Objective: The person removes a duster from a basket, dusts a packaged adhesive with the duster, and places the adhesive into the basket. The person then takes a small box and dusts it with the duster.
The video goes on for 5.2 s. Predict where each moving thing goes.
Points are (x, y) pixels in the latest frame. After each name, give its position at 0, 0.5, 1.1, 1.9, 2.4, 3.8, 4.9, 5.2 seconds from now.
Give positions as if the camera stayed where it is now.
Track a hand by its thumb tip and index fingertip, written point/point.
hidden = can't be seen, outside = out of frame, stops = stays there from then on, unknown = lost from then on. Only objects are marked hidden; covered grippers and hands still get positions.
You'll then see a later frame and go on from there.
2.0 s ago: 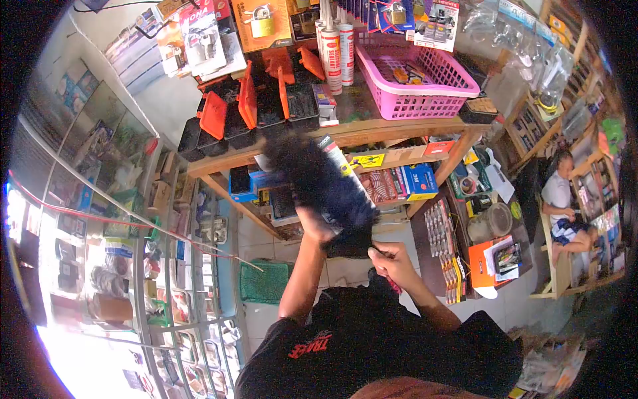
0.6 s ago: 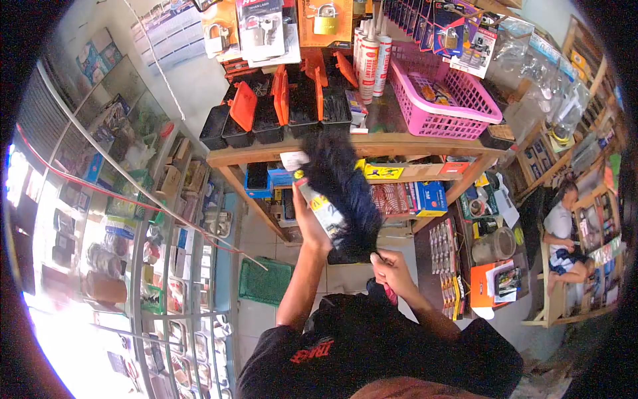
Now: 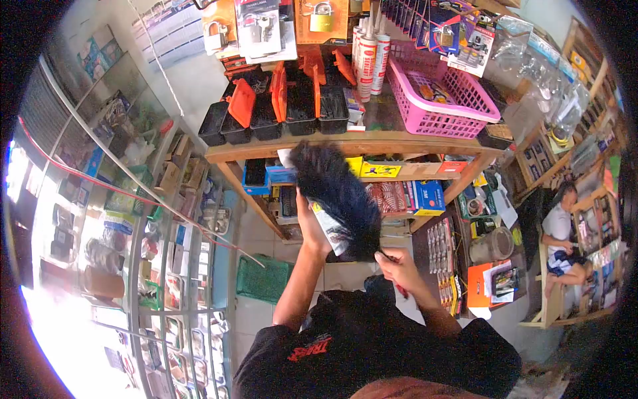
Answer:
black and blue feather duster with pink handle: (344, 202) (385, 212) (393, 201) (411, 213) (401, 208) (372, 196) (352, 183) (347, 191)
Dextone epoxy adhesive pack: (327, 221) (343, 229) (344, 234) (344, 236) (329, 237) (365, 249) (301, 172) (295, 187)
left hand: (304, 188)/(335, 174) (311, 186)/(346, 179) (314, 194)/(353, 184) (315, 209)/(339, 185) (290, 208)/(320, 183) (354, 197)/(391, 198) (271, 164)/(296, 131) (256, 176)/(284, 152)
right hand: (377, 260)/(382, 269) (451, 229)/(448, 221) (462, 220)/(458, 210) (472, 253)/(474, 242) (464, 247)/(463, 238) (437, 235)/(434, 222) (384, 251)/(388, 263) (385, 248)/(387, 261)

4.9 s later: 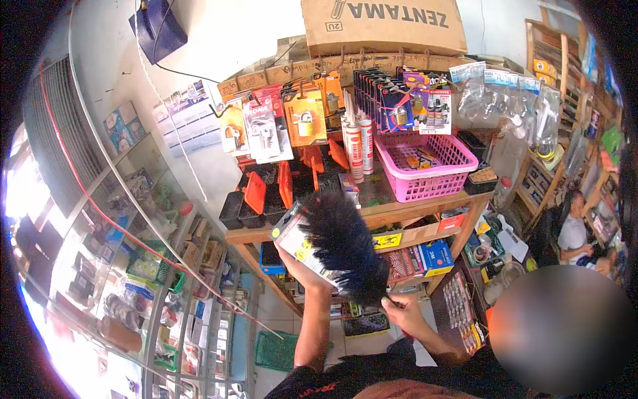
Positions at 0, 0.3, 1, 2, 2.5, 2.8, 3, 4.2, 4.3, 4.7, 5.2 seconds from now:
black and blue feather duster with pink handle: (349, 251) (346, 259) (344, 266) (359, 272) (358, 251) (345, 254) (352, 248) (325, 292) (328, 296) (328, 297) (394, 252)
Dextone epoxy adhesive pack: (304, 244) (302, 259) (307, 263) (291, 251) (306, 260) (297, 261) (299, 260) (299, 249) (291, 249) (298, 252) (292, 274)
left hand: (281, 240)/(298, 214) (271, 251)/(292, 232) (295, 258)/(299, 249) (254, 247)/(290, 219) (274, 249)/(305, 234) (266, 249)/(293, 229) (265, 248)/(293, 230) (260, 258)/(289, 233) (268, 255)/(291, 233) (265, 255)/(296, 234) (254, 266)/(279, 247)
right hand: (383, 304)/(388, 313) (384, 302)/(388, 312) (381, 305)/(387, 312) (394, 306)/(402, 313) (386, 299)/(388, 304) (376, 296)/(376, 300) (380, 297)/(382, 300) (365, 321)/(375, 329) (367, 323)/(376, 331) (367, 321)/(376, 325) (416, 293)/(422, 305)

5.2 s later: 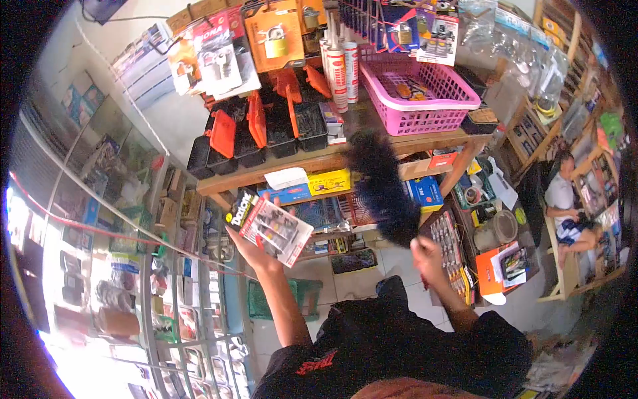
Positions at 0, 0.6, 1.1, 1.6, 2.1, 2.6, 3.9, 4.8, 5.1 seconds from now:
black and blue feather duster with pink handle: (385, 192) (408, 83) (402, 85) (415, 81) stops
Dextone epoxy adhesive pack: (271, 228) (299, 250) (299, 256) (423, 182) (485, 74) (466, 60) (451, 36) (431, 21) (434, 20)
left hand: (226, 225)/(253, 197) (262, 238)/(290, 219) (261, 244)/(293, 225) (406, 162)/(417, 162) (503, 91)/(474, 48) (485, 66)/(460, 34) (466, 54)/(454, 15) (451, 42)/(429, 7) (447, 45)/(427, 8)
right hand: (413, 243)/(419, 256) (435, 93)/(430, 85) (431, 95)/(435, 83) (459, 196)/(452, 162) (509, 91)/(516, 65) (489, 67)/(494, 47) (474, 52)/(486, 23) (449, 35)/(458, 9) (456, 34)/(463, 8)

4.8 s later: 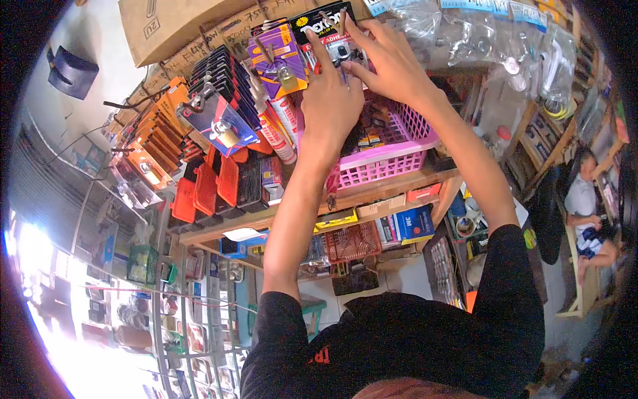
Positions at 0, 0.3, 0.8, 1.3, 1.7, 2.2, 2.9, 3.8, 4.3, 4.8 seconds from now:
Dextone epoxy adhesive pack: (332, 48) (335, 45) (340, 71) stops
small yellow and white box: hidden hidden hidden hidden hidden hidden hidden (394, 137) (449, 149) (381, 255)
left hand: (354, 76)/(304, 39) (353, 79)/(307, 40) (341, 140)/(305, 104) (343, 166)/(337, 154) (346, 156)/(341, 155) (345, 160)/(341, 153) (329, 157)/(328, 149) (331, 145)/(331, 142) (335, 157)/(328, 148) (367, 255)/(375, 244)
right hand: (353, 64)/(349, 19) (357, 62)/(353, 15) (380, 122)/(383, 107) (386, 123)/(387, 116) (377, 119)/(372, 109) (384, 128)/(380, 121) (401, 145)/(395, 143) (398, 137)/(398, 123) (455, 158)/(442, 142) (382, 265)/(383, 250)

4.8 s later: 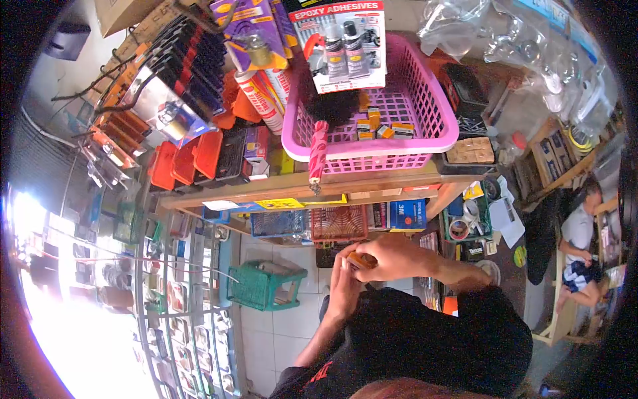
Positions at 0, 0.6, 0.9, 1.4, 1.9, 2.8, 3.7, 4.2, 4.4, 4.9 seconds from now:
black and blue feather duster with pink handle: (330, 111) (322, 106) (314, 119) (318, 160) (330, 210) (250, 275) (252, 299) (266, 270) (254, 298) (263, 255)
small yellow and white box: (360, 261) (296, 282) (267, 280) (247, 272) (236, 271) (193, 290) (173, 293) (184, 299) stops
left hand: (344, 259)/(356, 246) (287, 273)/(300, 271) (259, 278)/(271, 270) (240, 267)/(245, 263) (225, 265)/(240, 257) (188, 281)/(192, 290) (172, 291)/(172, 288) (176, 293)/(181, 289) stops
right hand: (358, 276)/(363, 256) (321, 143)/(301, 168) (287, 202)/(281, 194) (298, 262)/(298, 274) (299, 296)/(299, 308) (257, 321)/(256, 314) (268, 331)/(260, 321) (278, 326)/(275, 318) (270, 331)/(263, 321) (274, 321)/(274, 320)

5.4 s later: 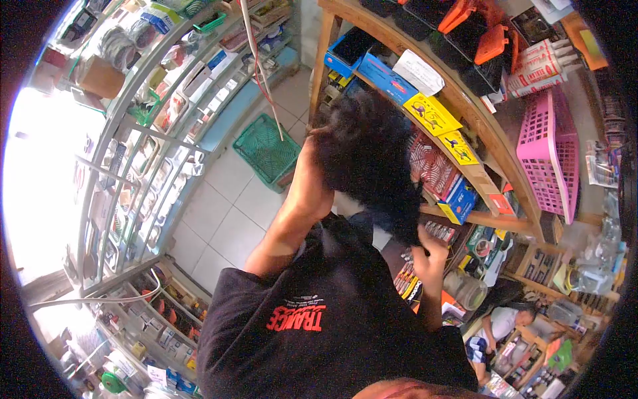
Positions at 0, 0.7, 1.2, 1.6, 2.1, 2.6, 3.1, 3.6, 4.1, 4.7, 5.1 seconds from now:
black and blue feather duster with pink handle: (373, 170) (371, 171) (371, 169) (360, 178) (374, 182) (378, 179) (440, 151) (431, 159) (372, 176) (368, 188) (369, 193)
small yellow and white box: hidden hidden hidden hidden hidden hidden (346, 146) (332, 156) (324, 155) (316, 153) (317, 154)
left hand: (325, 120)/(344, 141) (321, 126)/(343, 112) (326, 133)/(340, 120) (327, 133)/(345, 126) (321, 137)/(342, 130) (335, 142)/(349, 135) (331, 129)/(353, 135) (319, 128)/(337, 150) (311, 142)/(343, 128) (320, 142)/(332, 128) (324, 148)/(325, 127)
right hand: (419, 243)/(419, 224) (414, 249)/(411, 230) (412, 250)/(409, 228) (412, 246)/(410, 225) (417, 252)/(416, 231) (415, 248)/(412, 228) (430, 218)/(430, 218) (424, 238)/(430, 248) (411, 253)/(409, 233) (413, 258)/(410, 238) (413, 262)/(408, 244)

